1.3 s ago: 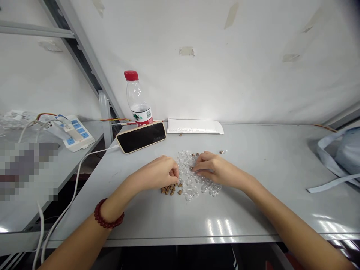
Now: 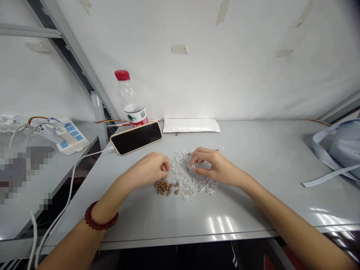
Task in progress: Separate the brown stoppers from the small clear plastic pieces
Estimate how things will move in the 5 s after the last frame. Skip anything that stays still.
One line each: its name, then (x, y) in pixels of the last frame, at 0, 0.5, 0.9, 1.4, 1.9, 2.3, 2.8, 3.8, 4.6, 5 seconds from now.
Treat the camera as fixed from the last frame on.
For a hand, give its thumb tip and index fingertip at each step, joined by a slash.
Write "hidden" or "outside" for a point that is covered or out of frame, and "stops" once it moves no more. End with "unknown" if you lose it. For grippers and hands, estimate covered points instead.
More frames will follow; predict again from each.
brown stopper: (190, 167) (187, 168) hidden hidden hidden hidden (177, 184) hidden hidden hidden
left hand: (165, 174)/(168, 175) (183, 166)/(182, 166) (191, 166)/(194, 164) (189, 163)/(190, 163) (188, 160)/(194, 164) (187, 168)/(197, 171) (174, 180)/(172, 179) (172, 183)/(175, 185) (180, 163)/(180, 164) (181, 162)/(180, 164)
right hand: (196, 169)/(192, 168) (194, 168)/(188, 168) (192, 168)/(188, 173) (191, 167)/(187, 169) (191, 167)/(189, 169) (191, 170)/(191, 173) (200, 169)/(196, 172) (192, 160)/(185, 161) (194, 162)/(188, 165) (194, 164)/(190, 163)

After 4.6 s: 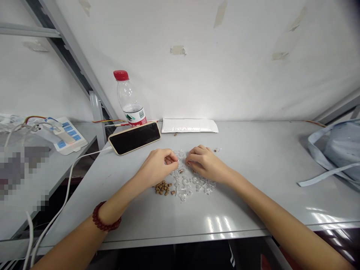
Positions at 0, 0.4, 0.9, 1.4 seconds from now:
left hand: (178, 163)/(178, 164) (179, 162)/(178, 164) (184, 155)/(184, 158) (185, 162)/(188, 161)

